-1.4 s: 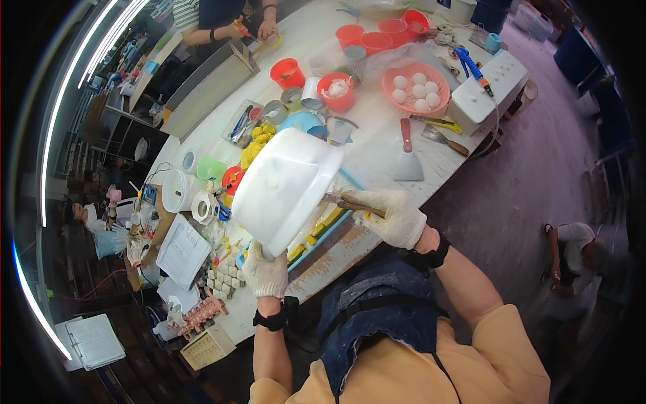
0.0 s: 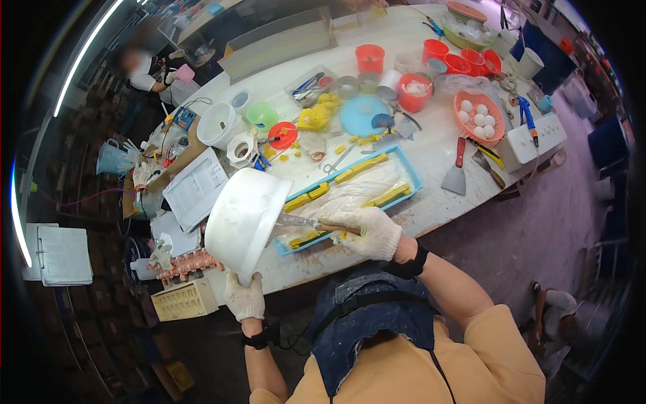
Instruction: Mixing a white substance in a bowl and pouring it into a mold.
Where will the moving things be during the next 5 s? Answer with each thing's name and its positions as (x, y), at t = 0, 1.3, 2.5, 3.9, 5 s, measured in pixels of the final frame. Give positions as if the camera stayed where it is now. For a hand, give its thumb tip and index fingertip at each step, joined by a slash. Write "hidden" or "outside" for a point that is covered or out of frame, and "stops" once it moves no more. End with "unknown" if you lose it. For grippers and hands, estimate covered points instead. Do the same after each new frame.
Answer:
white plastic mixing bowl with handle: (247, 222) (232, 223) (239, 221) (272, 205) (305, 183)
wooden-handled metal spatula: (315, 223) (305, 225) (311, 223) (343, 206) (358, 209)
left hand: (257, 273)/(245, 272) (240, 275)/(228, 270) (246, 274)/(234, 269) (272, 263)/(257, 255) (318, 237)/(308, 235)
right hand: (336, 236)/(324, 219) (326, 238)/(313, 221) (331, 234)/(318, 218) (362, 220)/(349, 199) (364, 212)/(356, 206)

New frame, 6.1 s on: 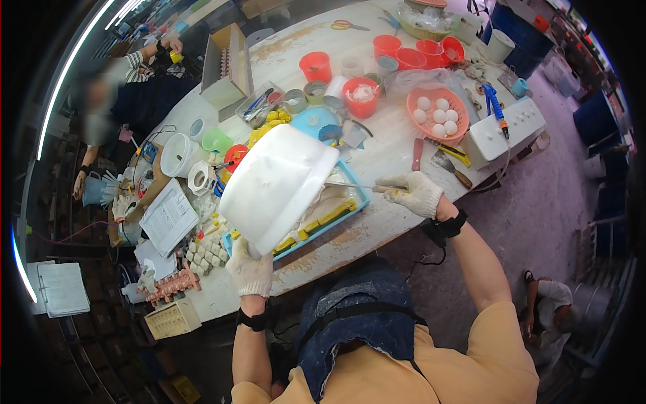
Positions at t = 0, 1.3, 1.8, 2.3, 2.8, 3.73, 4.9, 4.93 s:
white plastic mixing bowl with handle: (277, 188) (269, 188) (243, 180) (253, 197) (257, 199) (261, 203) (230, 227) (230, 228)
wooden-handled metal spatula: (369, 188) (340, 198) (334, 207) (258, 202) (277, 190) (304, 208) (308, 218) (308, 219)
left hand: (265, 246)/(253, 236) (268, 241)/(258, 232) (266, 234)/(255, 231) (272, 246)/(263, 243) (270, 248)/(259, 240) (270, 254)/(259, 246) (242, 275)/(229, 267) (241, 276)/(228, 268)
right hand: (390, 196)/(380, 181) (349, 203)/(349, 195) (355, 214)/(351, 205) (280, 222)/(265, 202) (300, 210)/(284, 196) (328, 217)/(312, 206) (321, 220)/(316, 213) (320, 220)/(314, 213)

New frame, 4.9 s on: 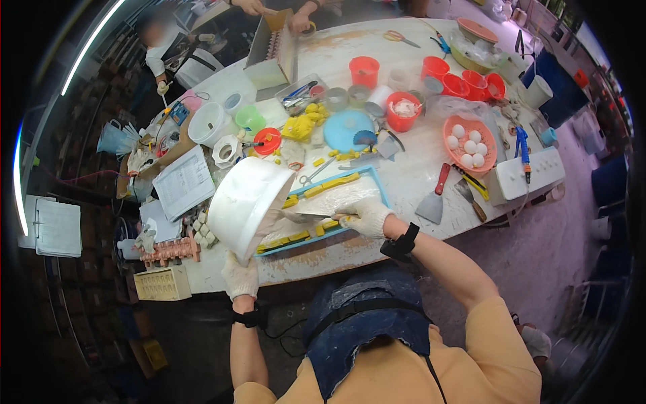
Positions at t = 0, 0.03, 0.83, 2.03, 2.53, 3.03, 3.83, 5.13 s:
white plastic mixing bowl with handle: (249, 207) (249, 208) (277, 197) (277, 155) (210, 200) (200, 215) (267, 193) (256, 193)
wooden-handled metal spatula: (329, 216) (329, 216) (389, 195) (352, 208) (356, 201) (356, 193) (332, 169) (327, 233)
left hand: (250, 257)/(238, 246) (249, 257)/(237, 247) (264, 243)/(255, 233) (301, 219)/(298, 221) (219, 243)/(228, 239) (228, 252)/(233, 250) (284, 244)/(278, 241) (282, 241)/(277, 239)
right hand: (342, 220)/(337, 213) (340, 220)/(335, 212) (415, 205)/(407, 191) (366, 213)/(362, 206) (376, 209)/(371, 196) (380, 203)/(375, 187) (347, 185)/(336, 173) (358, 243)/(338, 229)

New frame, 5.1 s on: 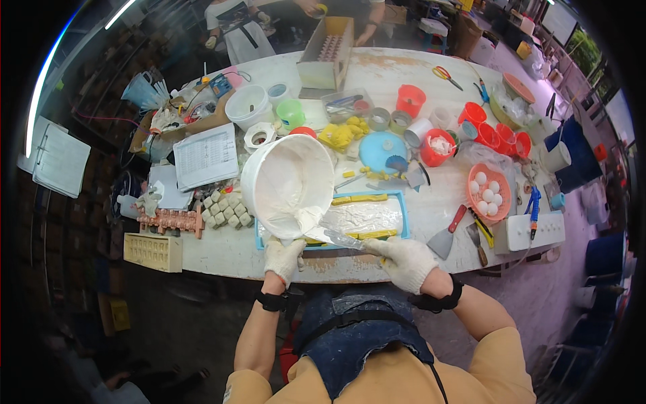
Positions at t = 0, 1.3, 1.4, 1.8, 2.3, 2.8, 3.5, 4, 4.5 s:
white plastic mixing bowl with handle: (289, 187) (222, 194) (223, 194) (224, 189) (228, 187) (226, 188) (268, 193) (271, 185) (265, 179)
wooden-handled metal spatula: (353, 243) (293, 233) (293, 233) (290, 232) (291, 232) (302, 235) (263, 189) (287, 208) (288, 215)
left hand: (304, 241)/(298, 237) (235, 246)/(226, 242) (236, 246)/(227, 242) (234, 241)/(224, 233) (235, 240)/(226, 233) (233, 239)/(223, 231) (275, 253)/(273, 259) (274, 241)/(270, 249) (276, 234)/(276, 241)
right hand: (380, 259)/(365, 243) (308, 243)/(303, 232) (308, 243)/(303, 231) (306, 243)/(300, 230) (306, 243)/(300, 229) (320, 246)/(315, 235) (280, 212)/(273, 193) (302, 226)/(292, 209) (304, 231)/(290, 216)

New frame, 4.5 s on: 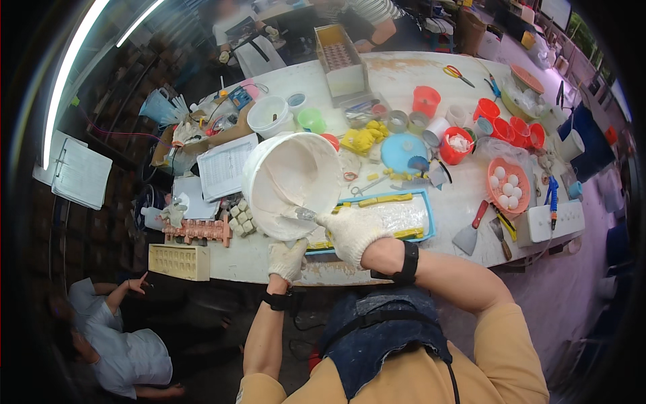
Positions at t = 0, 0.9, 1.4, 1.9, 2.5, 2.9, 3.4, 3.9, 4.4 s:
white plastic mixing bowl with handle: (292, 186) (294, 183) (298, 174) (292, 173) (278, 181) (280, 187) (275, 201) (238, 214) (236, 219)
wooden-handled metal spatula: (317, 218) (322, 216) (321, 212) (330, 198) (307, 215) (335, 192) (304, 247) (330, 237) (320, 235)
left hand: (305, 238)/(305, 245) (312, 241)/(309, 244) (306, 238)/(296, 226) (299, 232)/(287, 218) (295, 236)/(290, 238) (294, 241)/(291, 237) (299, 263)/(298, 254) (264, 262)/(255, 260) (262, 267)/(253, 264)
right hand: (334, 232)/(319, 219) (341, 235)/(324, 215) (346, 231)/(332, 218) (356, 208)/(341, 193) (333, 230)/(326, 220) (355, 212)/(348, 198) (322, 255)/(311, 261) (349, 248)/(345, 237) (340, 248)/(336, 234)

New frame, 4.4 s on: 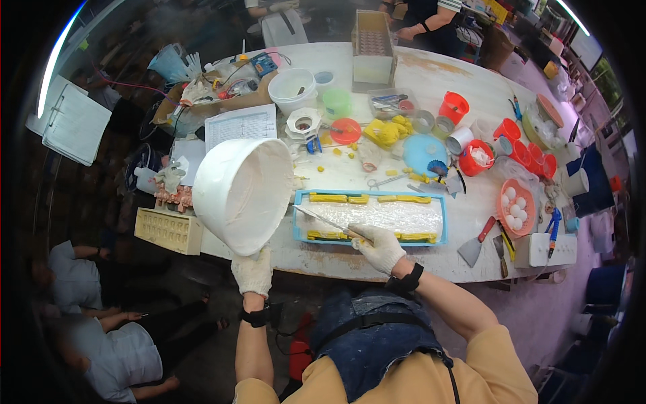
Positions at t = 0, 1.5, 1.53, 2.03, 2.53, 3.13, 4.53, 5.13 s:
white plastic mixing bowl with handle: (243, 194) (312, 189) (313, 186) (297, 155) (341, 164) (377, 140) (387, 149) (395, 158)
wooden-handled metal spatula: (336, 225) (366, 182) (373, 171) (302, 226) (388, 173) (452, 130) (389, 178) (439, 149)
left hand: (265, 250)/(255, 246) (310, 246)/(301, 238) (311, 243)/(301, 235) (325, 222)/(328, 202) (334, 236)/(329, 230) (345, 199)/(331, 188) (361, 217)/(350, 212) (365, 220)/(354, 211)
right hand: (356, 242)/(353, 227) (386, 202)/(377, 183) (391, 199)/(382, 181) (304, 251)/(300, 260) (394, 183)/(379, 200) (458, 155)/(455, 132) (399, 211)/(394, 188) (449, 183)/(445, 158)

